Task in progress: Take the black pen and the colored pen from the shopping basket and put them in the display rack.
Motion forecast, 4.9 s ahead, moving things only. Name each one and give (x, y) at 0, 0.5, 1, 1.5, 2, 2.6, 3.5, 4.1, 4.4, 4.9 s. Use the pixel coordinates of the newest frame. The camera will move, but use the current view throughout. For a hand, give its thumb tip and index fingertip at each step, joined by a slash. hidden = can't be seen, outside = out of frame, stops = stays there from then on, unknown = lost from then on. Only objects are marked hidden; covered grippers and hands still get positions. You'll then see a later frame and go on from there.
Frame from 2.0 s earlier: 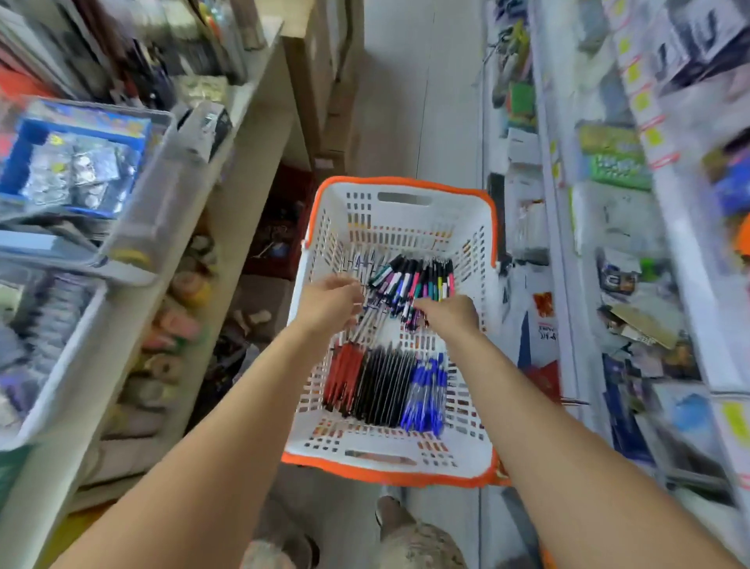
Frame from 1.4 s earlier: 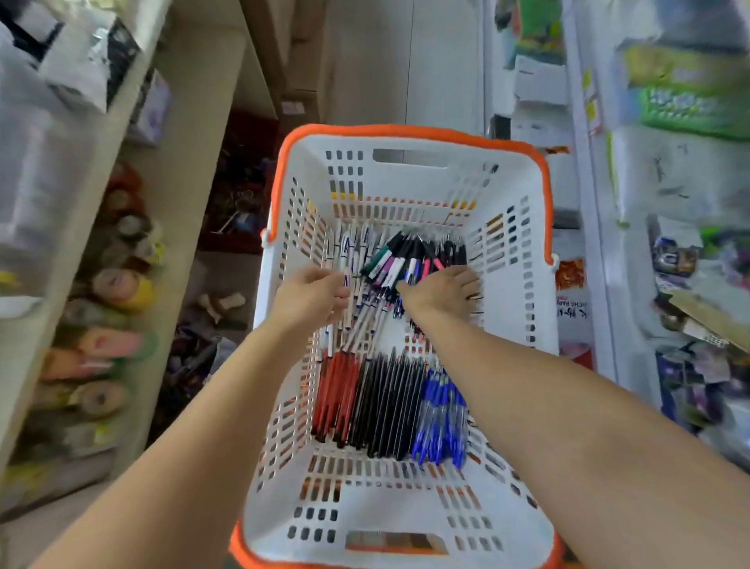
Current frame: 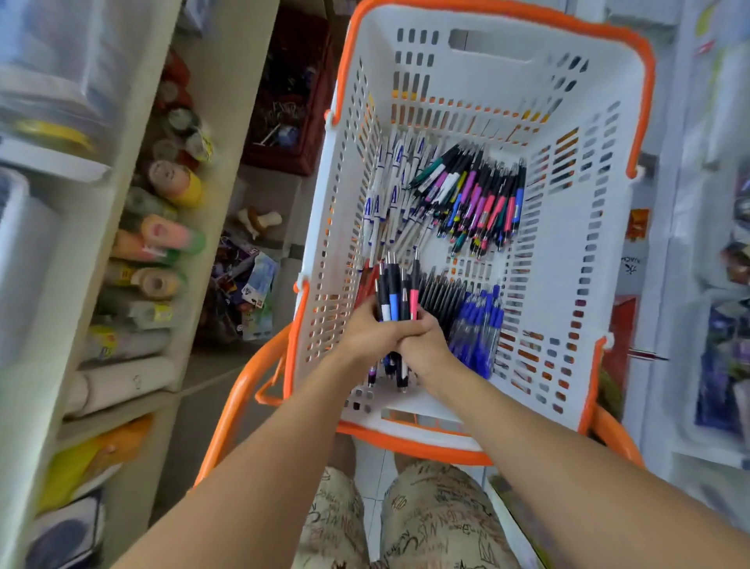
bunch of colored pens: (395, 317) (384, 329) (415, 337) (408, 350) (400, 346) (394, 305) hidden hidden hidden hidden
left hand: (427, 330)/(406, 312) (411, 343)/(408, 330) (434, 371)/(421, 349) (419, 387)/(416, 364) (424, 383)/(411, 370) (438, 333)/(435, 316) unknown
right hand: (392, 338)/(383, 311) (370, 382)/(391, 312) (400, 244)/(384, 252) (418, 234)/(388, 270) (378, 276)/(372, 310) (406, 270)/(407, 273) unknown

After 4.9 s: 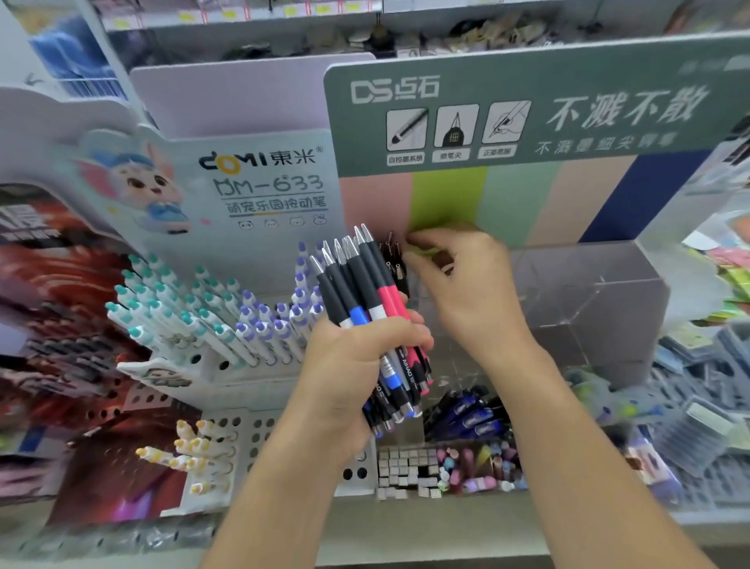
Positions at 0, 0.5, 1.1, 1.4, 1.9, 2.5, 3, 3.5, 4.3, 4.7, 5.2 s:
bunch of colored pens: (374, 328) (380, 326) (342, 331) (347, 332) (364, 329) (356, 337) (317, 342) (329, 337) (371, 331) (415, 345) (421, 336)
pink pen: (398, 305) (408, 299) (442, 220) (408, 278) hidden hidden hidden hidden hidden hidden hidden
pink pen: hidden (401, 305) (366, 311) (369, 312) (388, 310) (495, 231) (453, 213) (407, 276) hidden hidden hidden
white pen with black grip: hidden hidden hidden hidden hidden hidden hidden (351, 341) (393, 336) (438, 346) (501, 296)
left hand: (434, 343)/(429, 317) (443, 336)/(442, 325) (405, 339)/(392, 324) (408, 338)/(393, 330) (432, 333)/(407, 319) (422, 333)/(406, 311) (382, 328)/(364, 309) (399, 323)/(375, 303) (441, 326)/(435, 323) (500, 343)/(483, 341) (492, 328)/(471, 308)
right hand: (408, 250)/(404, 242) (390, 268)/(397, 288) (448, 210)/(449, 204) (407, 263)/(402, 254) (421, 222)/(423, 250) (518, 194)/(517, 203) (469, 192)/(462, 195) (408, 264)/(406, 263) (375, 271)/(385, 297) (408, 297)/(431, 313) (509, 247)/(500, 255)

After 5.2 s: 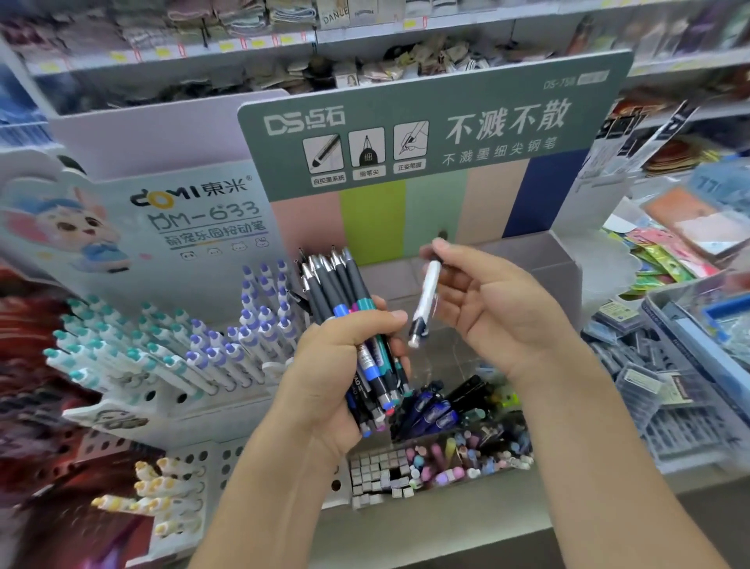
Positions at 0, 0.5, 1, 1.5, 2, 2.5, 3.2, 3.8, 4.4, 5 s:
bunch of colored pens: (355, 338) (337, 351) (369, 346) (369, 342) (316, 346) (318, 342) (341, 341) (355, 350) (334, 366) (361, 349)
white pen with black grip: (428, 293) (400, 270) (368, 292) stops
teal pen: (371, 317) (355, 336) (390, 332) (413, 307) (392, 231) (390, 271) (365, 266) stops
teal pen: hidden hidden hidden hidden (326, 327) (326, 325) (352, 326) (412, 279) (376, 273) (361, 270)
purple pen: hidden hidden hidden hidden (321, 333) (321, 333) (348, 333) (375, 344) (340, 357) (381, 336)
blue pen: hidden hidden hidden hidden hidden hidden (342, 342) (357, 355) (336, 369) (367, 351)
left hand: (415, 321)/(399, 306) (391, 326)/(378, 323) (433, 332)/(417, 331) (430, 307)/(428, 327) (373, 320)/(358, 314) (375, 318)/(360, 310) (404, 326)/(393, 316) (404, 322)/(410, 321) (385, 334)/(376, 340) (418, 324)/(421, 334)
right hand: (430, 248)/(423, 256) (393, 264)/(399, 251) (374, 283)/(385, 297) (417, 263)/(421, 274) (410, 222)/(408, 223) (389, 265)/(398, 265) (358, 268)/(368, 290) (420, 229)/(416, 250) (373, 260)/(381, 256) (365, 285)/(376, 315)

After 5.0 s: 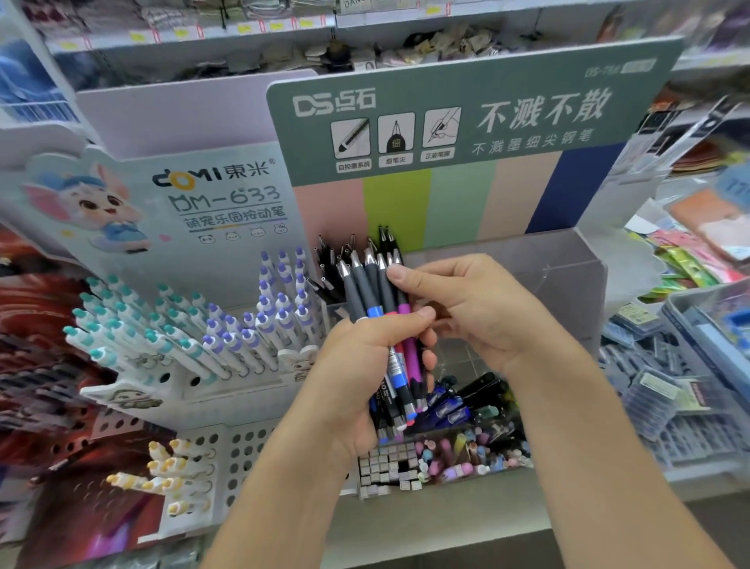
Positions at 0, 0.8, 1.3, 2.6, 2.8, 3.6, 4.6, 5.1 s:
bunch of colored pens: (382, 340) (359, 352) (368, 356) (364, 354) (361, 354) (370, 352) (358, 360) (377, 362)
purple pen: (407, 328) (415, 263) (399, 259) (399, 259) (399, 259) hidden hidden hidden
pink pen: hidden hidden hidden (432, 251) (427, 228) (386, 271) stops
blue pen: (388, 343) (364, 356) (376, 359) (380, 350) (376, 353) (386, 348) (414, 254) (398, 258)
yellow pen: hidden hidden hidden hidden hidden hidden (375, 375) (392, 371)
left hand: (442, 318)/(443, 328) (416, 326)/(405, 329) (423, 338)/(415, 344) (408, 324)/(411, 328) (405, 327)/(402, 336) (414, 325)/(413, 331) (401, 327)/(400, 336) (425, 344)/(423, 347)
right hand: (388, 276)/(396, 307) (419, 246)/(420, 241) (365, 277)/(394, 304) (456, 194)/(459, 211) (442, 194)/(437, 201) (416, 241)/(421, 250) (415, 237)/(416, 239) (356, 283)/(381, 298)

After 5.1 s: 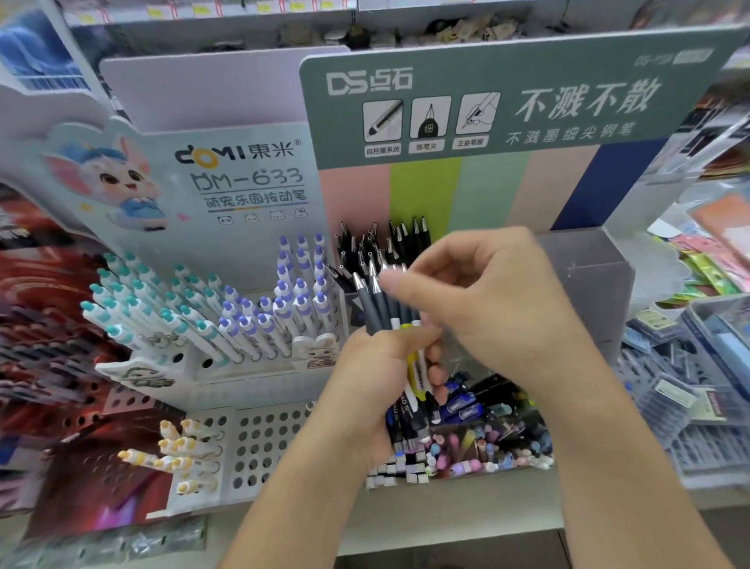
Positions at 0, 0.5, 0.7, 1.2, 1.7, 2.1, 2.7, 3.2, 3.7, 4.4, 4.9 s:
white pen with black grip: (416, 346) (443, 290) (482, 221) (435, 260) hidden hidden hidden hidden hidden hidden hidden
white pen with black grip: hidden hidden hidden (410, 350) (418, 348) (432, 340) (437, 250) (431, 275) hidden hidden hidden
yellow pen: (411, 364) (422, 372) (406, 363) (398, 358) (408, 354) (419, 361) (411, 364) (408, 361) (434, 357) (440, 258) (425, 268)
left hand: (447, 338)/(445, 341) (483, 325)/(459, 345) (434, 303)/(436, 329) (412, 307)/(428, 323) (417, 303)/(436, 322) (437, 306)/(463, 327) (428, 313)/(441, 336) (422, 310)/(436, 333) (459, 312)/(468, 332) (425, 299)/(427, 321) (422, 299)/(423, 317)
right hand: (383, 272)/(406, 289) (452, 243)/(454, 271) (520, 177)/(510, 192) (434, 234)/(435, 242) (439, 219)/(439, 228) (420, 276)/(421, 293) (436, 226)/(438, 232) (436, 233)/(426, 241) (416, 288)/(421, 307) (439, 221)/(436, 229) (425, 241)/(427, 252)

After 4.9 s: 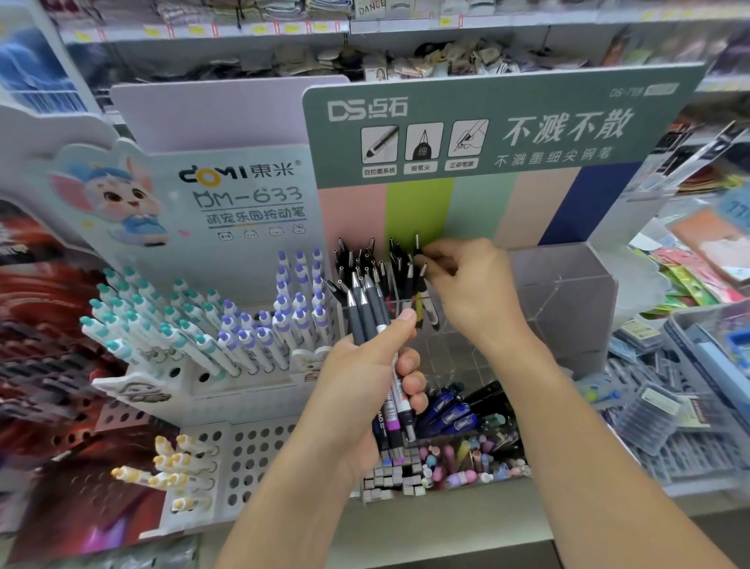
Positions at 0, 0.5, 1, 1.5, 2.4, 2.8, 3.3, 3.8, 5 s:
bunch of colored pens: (380, 364) (399, 354) (402, 352) (374, 354) (415, 353) (414, 353) (385, 352) stops
white pen with black grip: (397, 370) (414, 355) (453, 308) (433, 274) hidden hidden hidden hidden hidden
white pen with black grip: hidden hidden (420, 364) (427, 355) (439, 338) (460, 333) (451, 248) (424, 269) hidden
purple pen: hidden hidden hidden hidden (424, 371) (428, 371) (397, 366) (399, 361) (477, 246)
left hand: (419, 312)/(419, 330) (432, 305)/(445, 331) (438, 305)/(462, 326) (406, 302)/(410, 328) (456, 306)/(461, 326) (448, 311)/(461, 326) (411, 305)/(427, 331) (404, 300)/(435, 313) (403, 305)/(433, 316)
right hand: (419, 256)/(421, 266) (432, 258)/(432, 286) (465, 243)/(452, 263) (421, 244)/(431, 269) (426, 281)/(429, 308) (467, 269)/(455, 288) (453, 220)/(454, 212) (419, 252)/(421, 255) (533, 210)/(521, 208)

